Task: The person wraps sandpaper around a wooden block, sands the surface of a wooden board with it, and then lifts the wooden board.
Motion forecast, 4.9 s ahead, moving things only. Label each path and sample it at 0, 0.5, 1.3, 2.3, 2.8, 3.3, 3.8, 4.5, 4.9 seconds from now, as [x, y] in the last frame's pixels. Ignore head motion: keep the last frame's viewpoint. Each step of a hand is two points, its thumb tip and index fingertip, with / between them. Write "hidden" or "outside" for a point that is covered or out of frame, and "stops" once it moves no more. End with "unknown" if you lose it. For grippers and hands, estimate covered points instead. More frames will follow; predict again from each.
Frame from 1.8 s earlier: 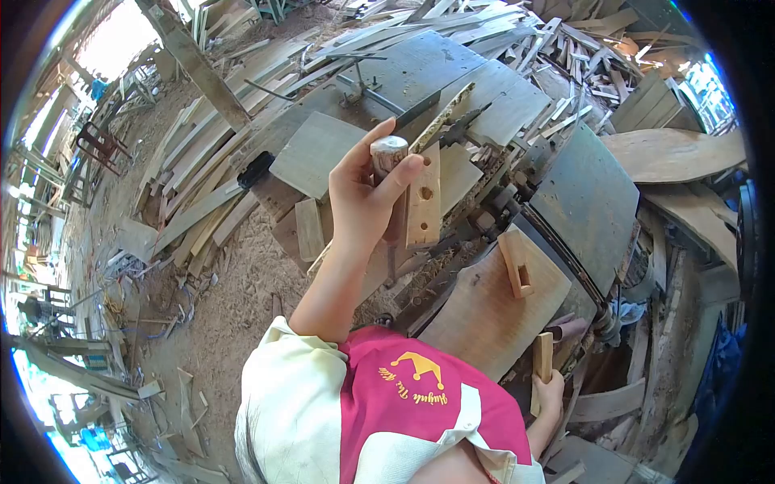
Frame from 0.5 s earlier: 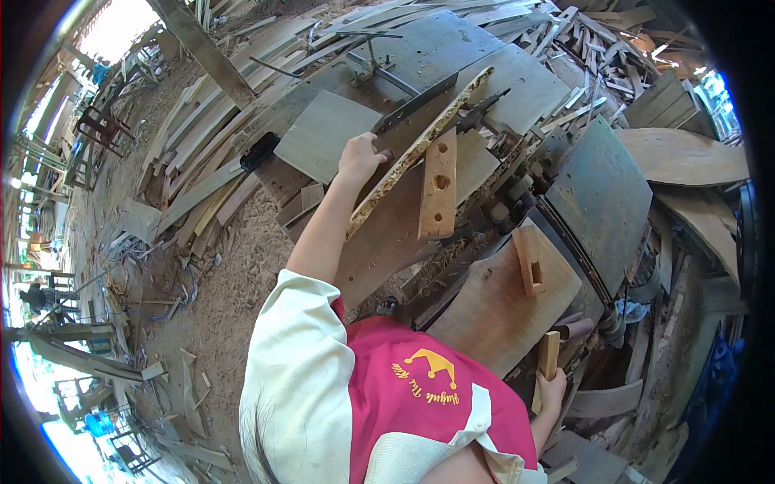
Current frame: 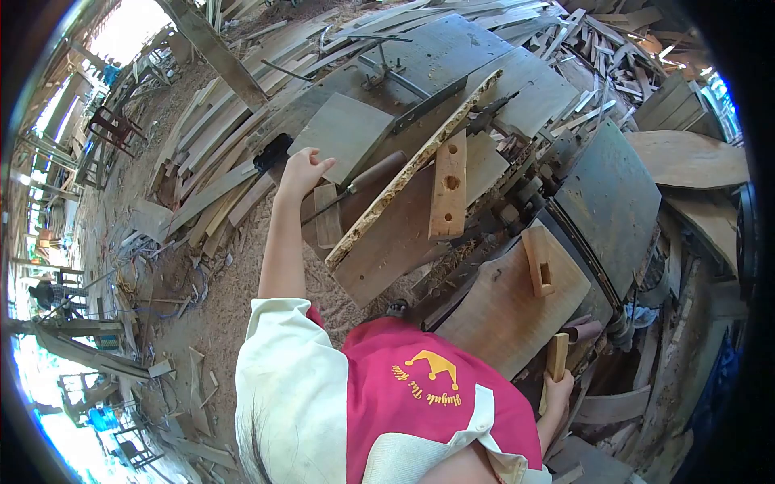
long yellowish wooden bar: [555, 373] [556, 367] [559, 341] [553, 378] stops
slotted wooden hand plane body: [539, 260] [539, 260] [539, 260] [539, 260] [541, 258] [588, 368] [585, 361] stops
short brown wooden block: [327, 215] [327, 215] [321, 218] [449, 212] [528, 319] [531, 333] [528, 333] [526, 336] [529, 346]
left hand: [334, 161]/[316, 150] [317, 198]/[311, 198] [336, 201]/[317, 202] [424, 205]/[410, 179] [510, 313]/[512, 282] [510, 324]/[511, 299] [507, 322]/[506, 296] [503, 330]/[517, 301] [521, 322]/[528, 306]
right hand: [545, 376]/[557, 375] [565, 339]/[574, 342] [549, 330]/[561, 326] [550, 345]/[564, 341] [534, 280]/[567, 270] [578, 383]/[590, 387] [573, 369]/[588, 372] [581, 340]/[587, 330] [569, 346]/[578, 346]

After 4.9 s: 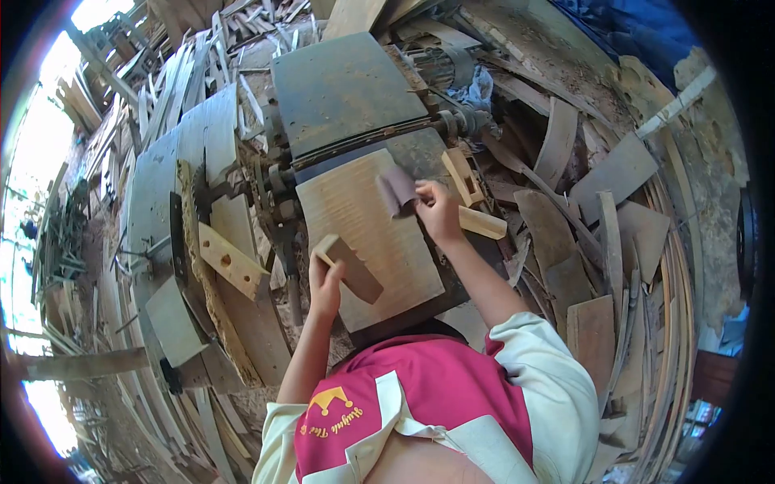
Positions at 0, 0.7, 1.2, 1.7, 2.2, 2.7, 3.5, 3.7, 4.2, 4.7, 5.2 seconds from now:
short brown wooden block: [349, 269] [347, 266] [347, 258] [336, 266] [336, 271] [337, 267] [331, 264] [337, 259] [340, 255] [325, 258] [314, 264]
curled reddish-brown sandpaper: [398, 190] [372, 250] [365, 251] [362, 251] [334, 257] [353, 245] [315, 257] [331, 238] [363, 217] [315, 248] [296, 245]
left hand: [340, 260]/[336, 243] [343, 248]/[332, 253] [348, 258]/[332, 250] [345, 271]/[320, 263] [331, 264]/[318, 263] [324, 267]/[321, 273] [326, 269]/[334, 269] [328, 267]/[333, 266] [331, 255]/[332, 248] [325, 253]/[315, 246] [294, 263]/[300, 249]
right hand: [415, 200]/[419, 191] [393, 263]/[381, 260] [379, 271]/[381, 254] [385, 266]/[383, 239] [352, 266]/[347, 251] [370, 254]/[373, 225] [326, 261]/[322, 245] [341, 237]/[343, 246] [385, 214]/[370, 215] [331, 261]/[319, 237] [342, 235]/[338, 217]

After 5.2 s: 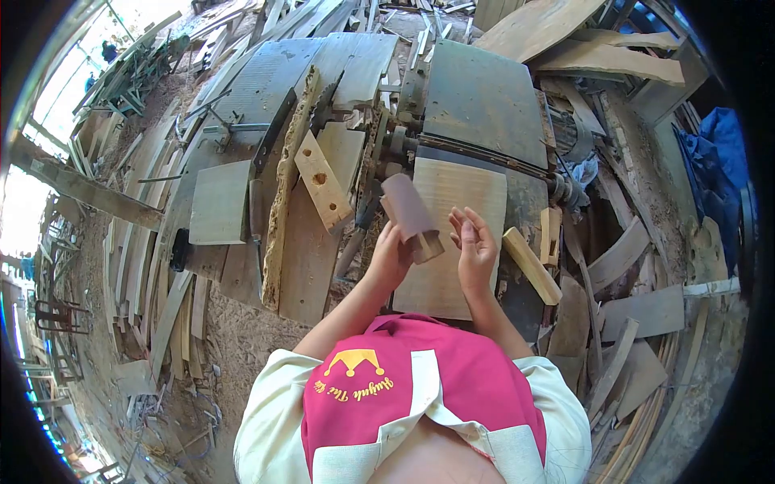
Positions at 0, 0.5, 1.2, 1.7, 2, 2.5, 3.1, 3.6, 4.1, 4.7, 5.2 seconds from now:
short brown wooden block: [417, 232] [417, 228] [419, 206] [417, 206] [418, 209] [426, 217] [438, 235] [419, 255] [425, 248] [430, 178] [420, 257]
curled reddish-brown sandpaper: [409, 207] [415, 212] [425, 220] [416, 218] [417, 216] [424, 224] [438, 240] [416, 258] [422, 252] [428, 178] [419, 258]
left hand: [402, 221]/[410, 212] [401, 219]/[420, 215] [421, 226]/[419, 205] [414, 225]/[407, 191] [416, 227]/[400, 191] [415, 230]/[413, 217] [425, 238]/[423, 217] [419, 272]/[404, 257] [438, 286]/[402, 240] [447, 201]/[420, 169] [437, 290]/[403, 247]
right hand: [463, 224]/[464, 207] [428, 265]/[443, 210] [433, 266]/[446, 209] [444, 255]/[434, 218] [436, 243]/[432, 219] [427, 244]/[444, 202] [444, 256]/[444, 222] [428, 233]/[439, 220] [420, 219]/[426, 221] [431, 146]/[436, 153] [417, 225]/[424, 235]

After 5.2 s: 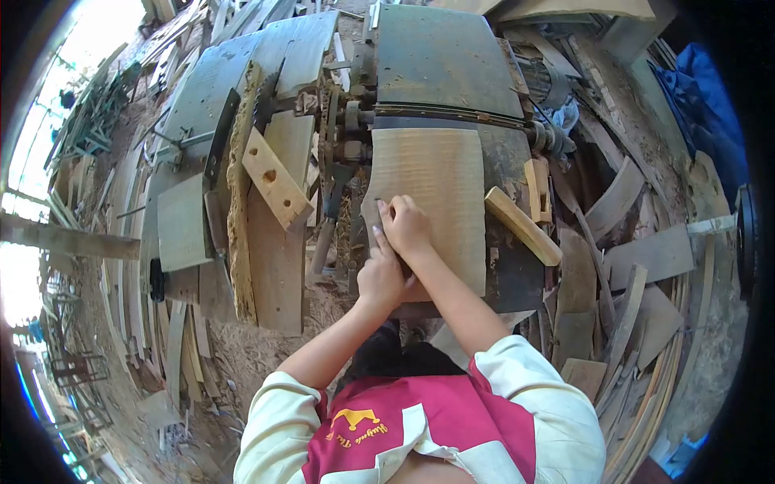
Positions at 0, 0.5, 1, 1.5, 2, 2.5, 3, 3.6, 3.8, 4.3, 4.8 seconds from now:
short brown wooden block: [392, 238] [402, 267] [403, 190] [402, 132] [423, 265] [429, 190] [424, 130] [456, 275] [457, 262] [459, 134] [472, 188]
curled reddish-brown sandpaper: [391, 241] [401, 268] [402, 191] [403, 135] [424, 267] [429, 192] [426, 133] [455, 277] [456, 264] [459, 135] [472, 189]
left hand: [419, 272]/[371, 231] [428, 297]/[380, 256] [423, 220]/[379, 177] [420, 150]/[382, 113] [443, 289]/[400, 248] [450, 217]/[408, 176] [439, 152]/[404, 116] [472, 304]/[436, 261] [477, 292]/[438, 248] [477, 158]/[443, 118] [488, 214]/[454, 169]
right hand: [382, 204]/[393, 213] [391, 227]/[399, 234] [392, 153]/[400, 163] [394, 99]/[399, 106] [417, 221]/[423, 227] [425, 149]/[429, 160] [421, 95]/[424, 104] [454, 232]/[457, 237] [456, 220]/[458, 228] [458, 101]/[457, 108] [470, 147]/[471, 155]

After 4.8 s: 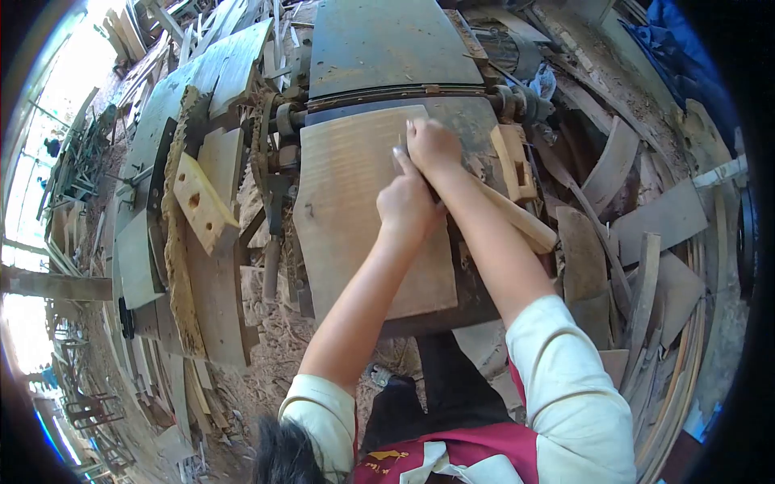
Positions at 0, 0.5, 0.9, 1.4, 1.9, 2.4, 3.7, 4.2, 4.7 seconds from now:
short brown wooden block: [420, 171] [436, 256] [423, 143] [418, 121] [437, 281] [422, 241] [393, 304] [383, 229] [357, 125]
curled reddish-brown sandpaper: [420, 173] [436, 258] [424, 145] [419, 123] [437, 284] [422, 243] [392, 306] [384, 231] [358, 127]
left hand: [445, 199]/[390, 152] [463, 293]/[406, 240] [446, 168]/[394, 124] [445, 142]/[397, 102] [466, 308]/[408, 261] [451, 276]/[391, 224] [425, 334]/[363, 285] [412, 261]/[349, 212] [378, 145]/[330, 107]
right hand: [410, 122]/[416, 132] [422, 205]/[430, 217] [412, 98]/[418, 107] [408, 82]/[414, 91] [425, 227]/[434, 235] [405, 184]/[414, 194] [384, 247]/[395, 257] [371, 174]/[379, 185] [350, 85]/[358, 93]

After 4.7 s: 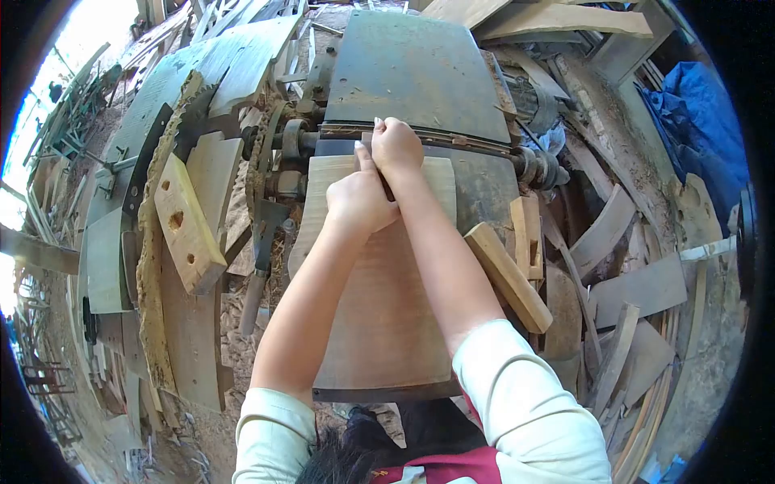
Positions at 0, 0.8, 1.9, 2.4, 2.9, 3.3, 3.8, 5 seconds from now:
short brown wooden block: [378, 169] [360, 387] [348, 156] [342, 292] [338, 374] [330, 280] [321, 168] [324, 362]
curled reddish-brown sandpaper: [379, 173] [360, 390] [350, 160] [342, 295] [341, 376] [331, 283] [323, 172] [324, 365]
left hand: [400, 203]/[353, 144] [388, 421]/[326, 370] [372, 178]/[322, 132] [370, 321]/[302, 273] [371, 407]/[302, 358] [358, 314]/[289, 254] [341, 195]/[289, 146] [355, 404]/[289, 342]
right hand: [379, 120]/[384, 130] [351, 334]/[363, 341] [345, 111]/[352, 120] [326, 228]/[338, 233] [330, 312]/[341, 315] [324, 212]/[334, 222] [318, 120]/[326, 132] [322, 299]/[331, 304]

